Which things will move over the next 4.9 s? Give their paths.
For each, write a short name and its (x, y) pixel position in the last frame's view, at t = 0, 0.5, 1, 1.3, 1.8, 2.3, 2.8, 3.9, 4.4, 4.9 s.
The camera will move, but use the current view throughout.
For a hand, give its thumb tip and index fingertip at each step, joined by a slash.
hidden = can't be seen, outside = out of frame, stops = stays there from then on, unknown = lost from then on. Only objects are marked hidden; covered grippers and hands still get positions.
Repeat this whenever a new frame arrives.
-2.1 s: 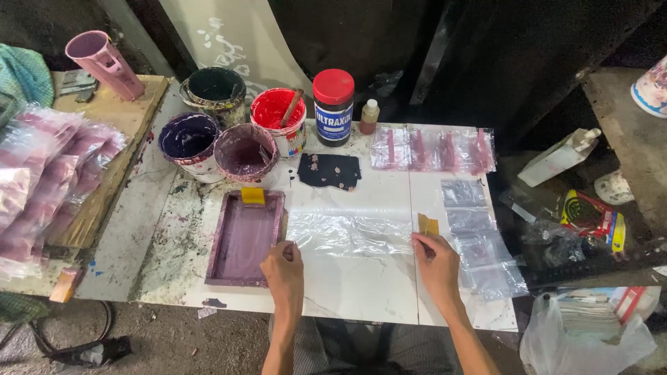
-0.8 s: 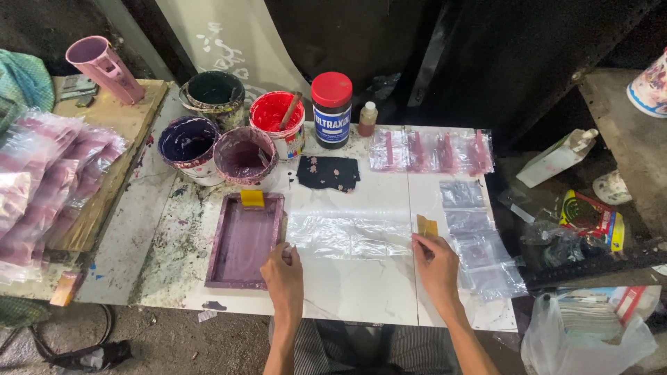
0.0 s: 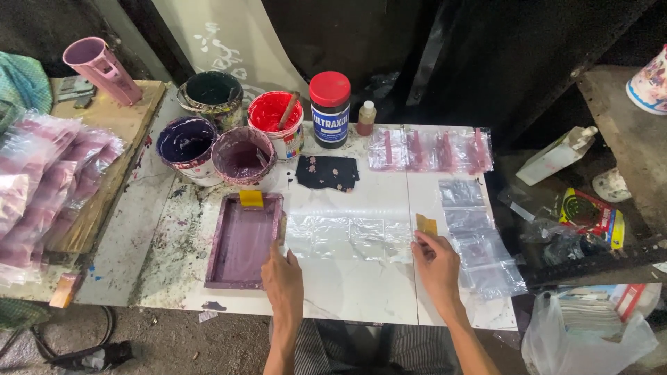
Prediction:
left hand: (290, 254)/(277, 241) (321, 238)/(313, 219) (344, 241)/(329, 219) (370, 252)/(358, 225) (380, 253)/(360, 224) (398, 255)/(385, 226) (422, 255)/(407, 224) (344, 242)/(344, 234) (307, 247)/(313, 226) (302, 250)/(307, 229)
right hand: (414, 246)/(414, 233) (409, 240)/(415, 225) (412, 238)/(418, 220) (411, 237)/(417, 218) (419, 235)/(418, 218) (422, 234)/(419, 220) (431, 234)/(425, 220) (354, 289)/(336, 272) (336, 268)/(325, 246) (325, 257)/(319, 233)

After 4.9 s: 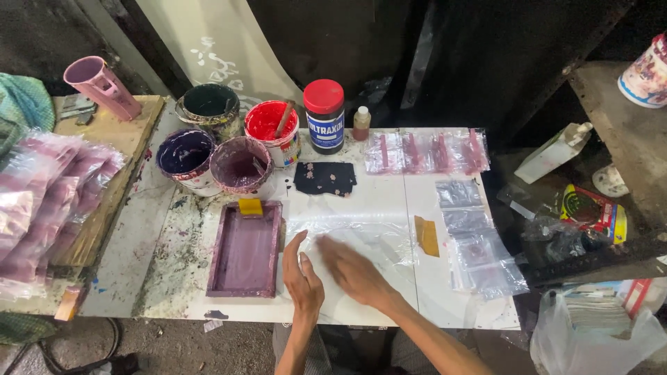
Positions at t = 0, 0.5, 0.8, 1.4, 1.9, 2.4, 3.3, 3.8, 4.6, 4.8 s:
left hand: (300, 255)/(304, 235) (288, 268)/(287, 251) (286, 274)/(282, 259) (281, 273)/(282, 259) (279, 273)/(280, 260) (279, 277)/(281, 264) (280, 275)/(282, 262) (282, 280)/(278, 269) (305, 263)/(310, 247) (319, 256)/(321, 243)
right hand: (323, 262)/(317, 238) (310, 259)/(310, 232) (291, 277)/(286, 265) (294, 248)/(285, 228) (298, 247)/(294, 223) (308, 263)/(303, 240) (331, 287)/(319, 270) (309, 291)/(290, 278) (336, 290)/(336, 254) (344, 291)/(336, 273)

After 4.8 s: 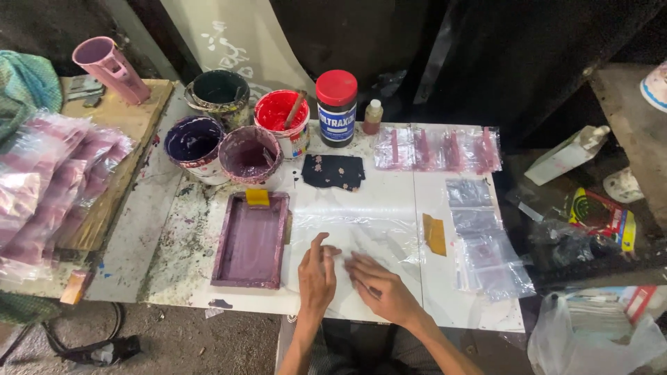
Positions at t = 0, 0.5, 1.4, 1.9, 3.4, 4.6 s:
left hand: (327, 249)/(329, 236) (336, 252)/(347, 238) (342, 251)/(353, 248) (360, 232)/(347, 206) (391, 242)/(395, 227) (402, 257)/(407, 237)
right hand: (351, 286)/(344, 267) (369, 278)/(358, 274) (356, 280)/(347, 267) (373, 262)/(383, 233) (408, 262)/(412, 232) (417, 255)/(425, 231)

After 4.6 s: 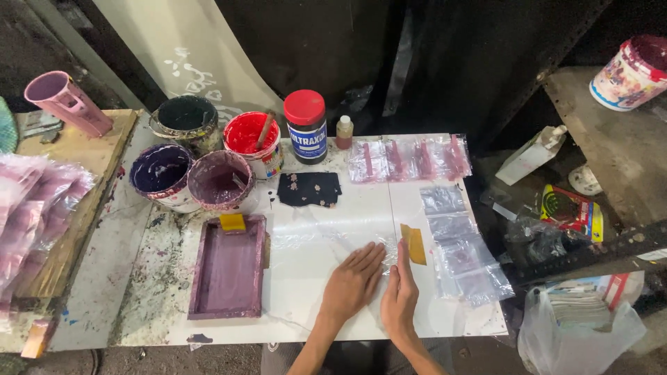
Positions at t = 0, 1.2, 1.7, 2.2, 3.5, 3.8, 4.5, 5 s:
left hand: (381, 272)/(384, 251) (388, 277)/(383, 245) (386, 278)/(386, 250) (388, 279)/(387, 248) (342, 262)/(339, 241) (326, 265)/(313, 238) (340, 279)/(343, 256) (336, 272)/(318, 242)
right hand: (395, 268)/(401, 243) (394, 267)/(397, 243) (393, 267)/(394, 243) (393, 267)/(393, 243) (392, 271)/(386, 250) (361, 271)/(367, 242) (344, 280)/(344, 256) (353, 272)/(362, 245)

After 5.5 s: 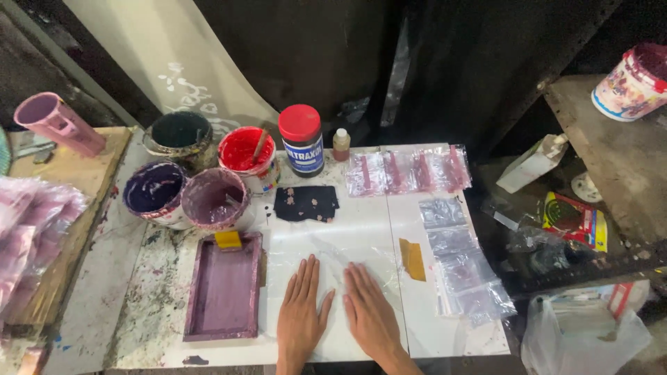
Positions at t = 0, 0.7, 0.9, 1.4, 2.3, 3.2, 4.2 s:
purple screen printing frame: (224, 286) (224, 286) (224, 286) (224, 286) (224, 286) (224, 286) (274, 286)
left hand: (333, 294)/(317, 261) (334, 294)/(320, 263) (332, 295)/(323, 265) (329, 292)/(324, 265) (298, 273)/(283, 252) (245, 294)/(264, 272) (241, 283)/(245, 268)
right hand: (343, 297)/(345, 269) (358, 288)/(374, 261) (336, 303)/(338, 273) (364, 281)/(374, 251) (354, 281)/(365, 252) (302, 304)/(293, 286) (292, 309)/(294, 285)

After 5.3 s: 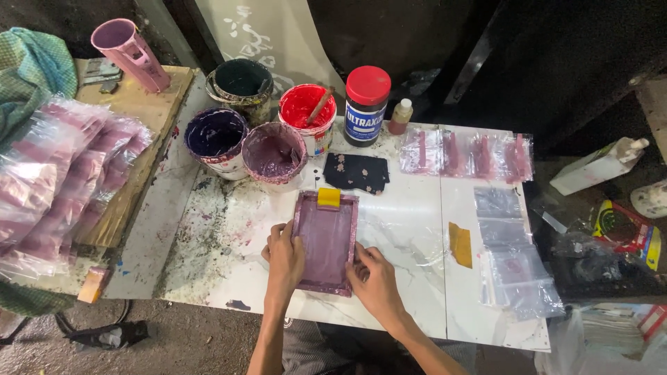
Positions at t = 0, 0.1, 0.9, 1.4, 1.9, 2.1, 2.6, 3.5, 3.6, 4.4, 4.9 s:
yellow squeegee: (328, 197) (328, 197) (328, 197) (328, 197) (328, 197) (328, 197) (327, 197) (328, 206) (327, 209) (323, 249) (320, 207)
left hand: (295, 238)/(296, 223) (295, 238)/(295, 223) (290, 241)/(290, 224) (290, 242)/(290, 225) (290, 243)/(291, 226) (299, 254)/(288, 223) (327, 291)/(294, 232) (324, 296)/(298, 235) stops
right hand: (348, 266)/(354, 242) (348, 266)/(354, 242) (366, 266)/(358, 247) (360, 266)/(353, 247) (362, 264)/(355, 245) (366, 244)/(362, 224) (333, 196)/(332, 187) (342, 213)/(330, 201) (326, 217)/(333, 210) (334, 259)/(328, 256) (325, 213)/(324, 207)

